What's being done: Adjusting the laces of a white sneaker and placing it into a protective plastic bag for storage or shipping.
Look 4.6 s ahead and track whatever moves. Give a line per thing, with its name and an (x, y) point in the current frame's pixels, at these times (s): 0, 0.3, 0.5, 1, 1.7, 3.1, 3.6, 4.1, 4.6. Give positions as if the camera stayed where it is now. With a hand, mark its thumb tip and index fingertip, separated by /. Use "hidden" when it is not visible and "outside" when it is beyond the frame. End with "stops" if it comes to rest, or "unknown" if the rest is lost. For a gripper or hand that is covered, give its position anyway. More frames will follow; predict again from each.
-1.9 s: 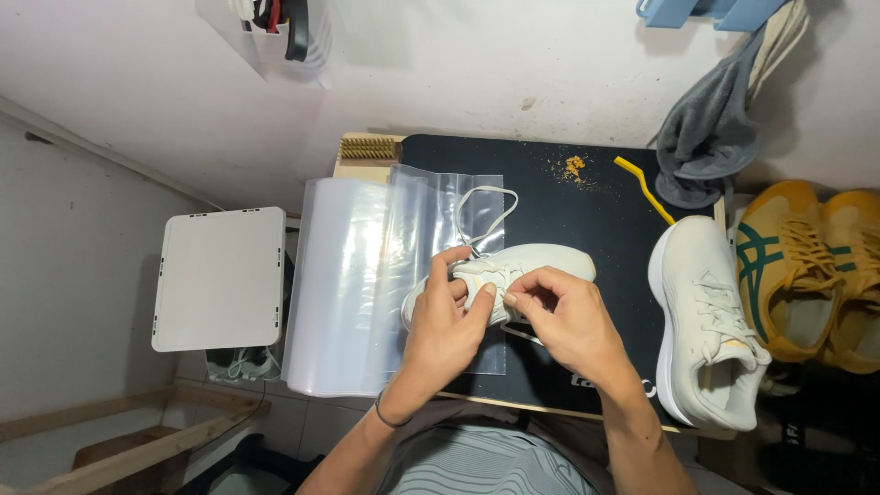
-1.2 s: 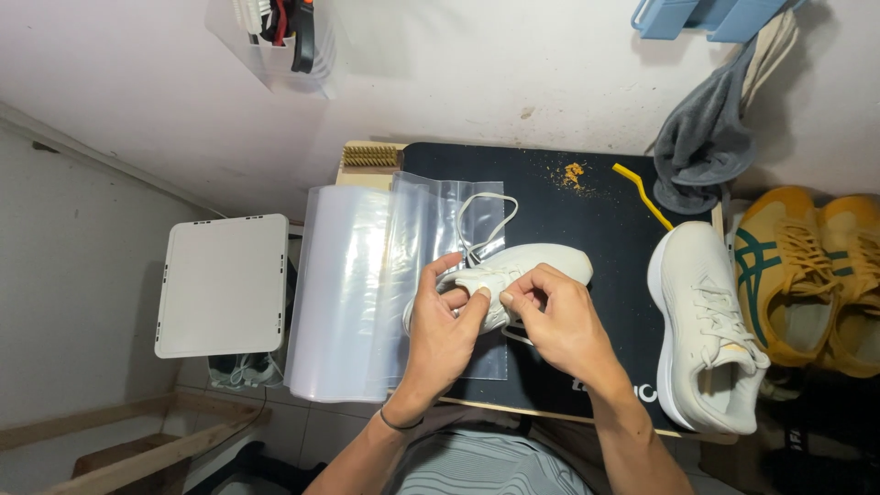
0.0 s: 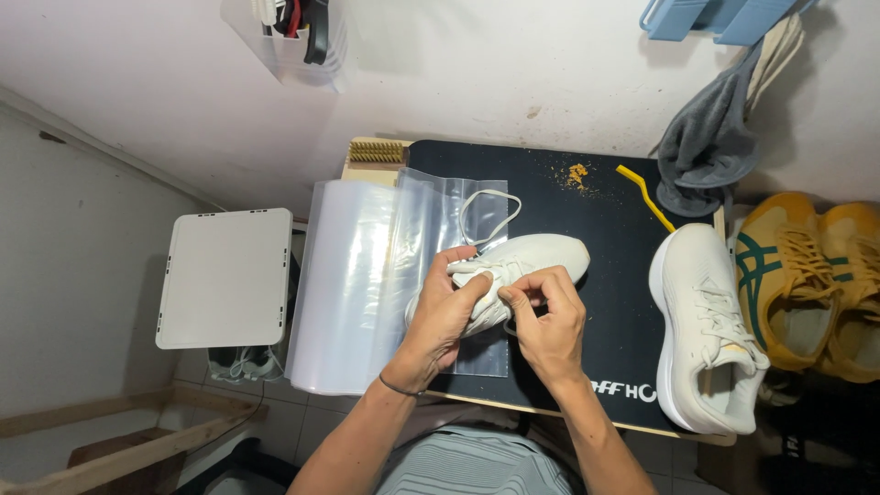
left hand: (492, 279)/(473, 253) (492, 279)/(471, 254) (492, 282)/(473, 255) (485, 278)/(470, 254) (511, 283)/(503, 276) (491, 256)/(493, 265) (504, 266)/(501, 267) (484, 259)/(489, 261) (489, 292)/(485, 258)
right hand: (501, 285)/(514, 295) (503, 289)/(508, 292) (503, 287)/(506, 291) (502, 280)/(503, 272) (528, 185)/(523, 183) (502, 264)/(498, 265) (520, 230)/(513, 234) (492, 282)/(499, 283) (519, 217)/(511, 221)

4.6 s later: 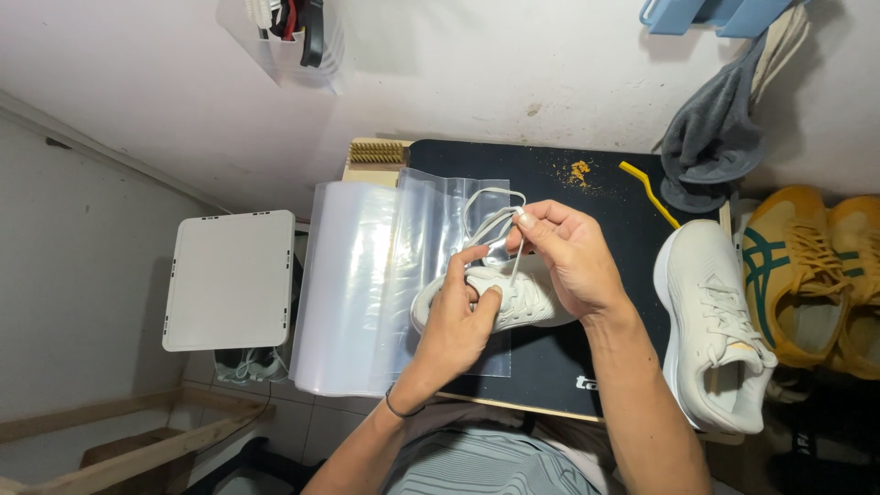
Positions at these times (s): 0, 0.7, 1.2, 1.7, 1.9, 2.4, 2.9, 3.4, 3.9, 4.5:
left hand: (488, 292)/(485, 257) (529, 233)/(531, 267) (542, 234)/(546, 243) (564, 318)/(566, 320) (561, 325)/(564, 329) (539, 321)/(538, 313) (488, 281)/(495, 265) (488, 264)/(497, 262) (481, 257)/(492, 273) (464, 205)/(470, 216)
right hand: (518, 216)/(510, 219) (538, 245)/(531, 245) (553, 318)/(555, 320) (566, 254)/(551, 261) (584, 223)/(564, 233) (568, 233)/(549, 228) (512, 278)/(514, 278) (504, 281)/(504, 285) (498, 280)/(501, 291) (485, 263)/(485, 267)

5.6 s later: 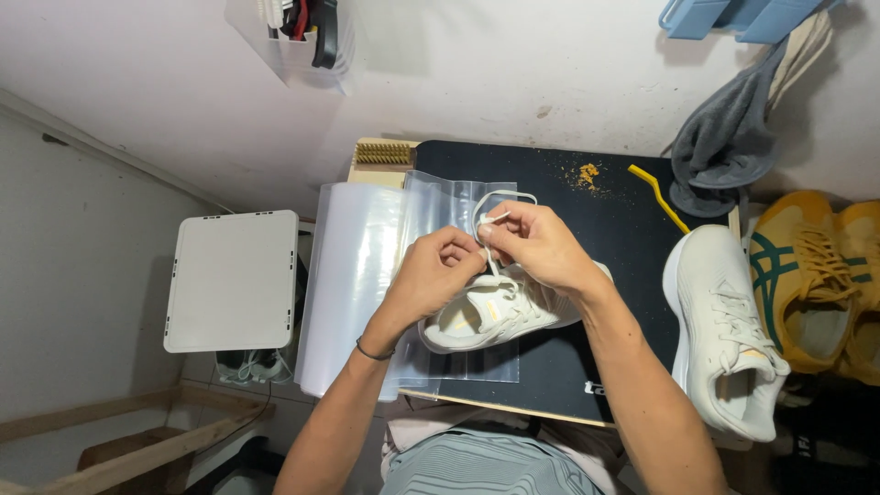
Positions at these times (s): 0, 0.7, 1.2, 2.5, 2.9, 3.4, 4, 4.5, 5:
white sneaker with loose laces: (512, 305) (517, 303) (520, 302) (528, 299) (525, 300) (528, 299) (522, 297) stops
left hand: (484, 261)/(478, 256) (457, 247)/(449, 262) (492, 304)/(482, 298) (519, 309)/(494, 277) (515, 308)/(492, 271) (517, 316)/(497, 270) (507, 315)/(500, 271) (542, 311)/(526, 292) (524, 243)/(520, 255)
right hand: (480, 232)/(475, 234) (518, 249)/(519, 266) (505, 275)/(512, 285) (523, 391)/(518, 384) (658, 326)/(656, 294) (557, 338)/(548, 332) (532, 336)/(515, 353) (537, 253)/(517, 248) (530, 262)/(509, 277)

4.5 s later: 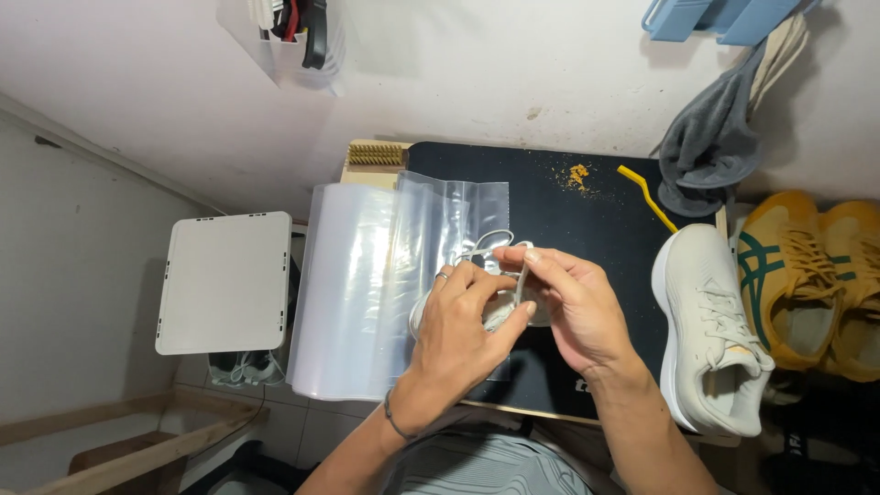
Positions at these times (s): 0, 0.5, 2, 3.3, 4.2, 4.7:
left hand: (530, 308)/(514, 290) (513, 242)/(509, 254) (478, 283)/(466, 276) (504, 311)/(468, 257) stops
right hand: (525, 251)/(506, 246) (519, 260)/(498, 275) (505, 224)/(495, 211) (506, 274)/(511, 258) (506, 277)/(506, 264) (504, 281)/(504, 268)

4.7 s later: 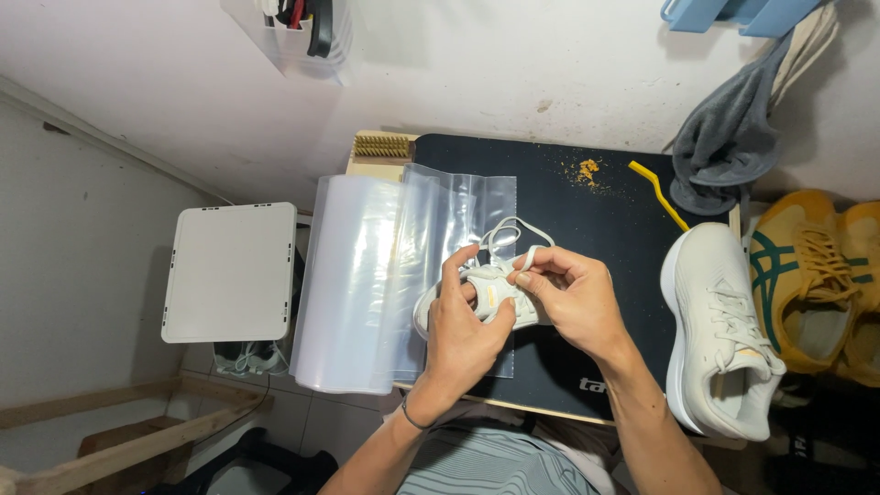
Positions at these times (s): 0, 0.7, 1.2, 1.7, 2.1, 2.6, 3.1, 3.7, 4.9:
right hand: (509, 276)/(509, 263) (517, 282)/(515, 269) (517, 288)/(517, 282) (516, 294)/(515, 287) (518, 289)/(516, 278) (520, 289)/(514, 279) (520, 286)/(516, 281) (528, 299)/(521, 284) (521, 311)/(527, 321)

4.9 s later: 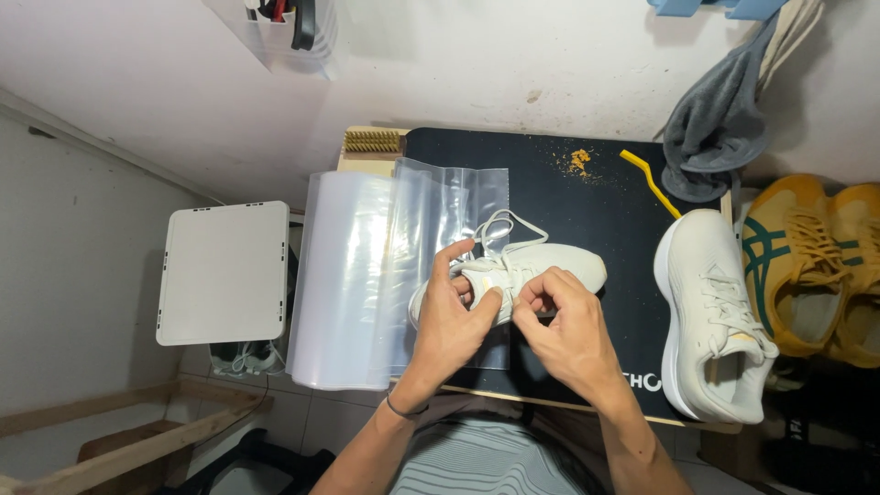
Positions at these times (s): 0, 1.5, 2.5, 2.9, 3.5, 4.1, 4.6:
left hand: (493, 298)/(470, 248) (482, 286)/(467, 247) (482, 286)/(465, 244) (480, 287)/(463, 248) (482, 287)/(464, 246) (481, 289)/(466, 246) (485, 295)/(469, 251)
right hand: (516, 302)/(522, 312) (502, 357)/(506, 361) (505, 308)/(514, 310) (498, 343)/(504, 346) (500, 334)/(508, 336) (529, 275)/(527, 279) (510, 270)/(515, 278)

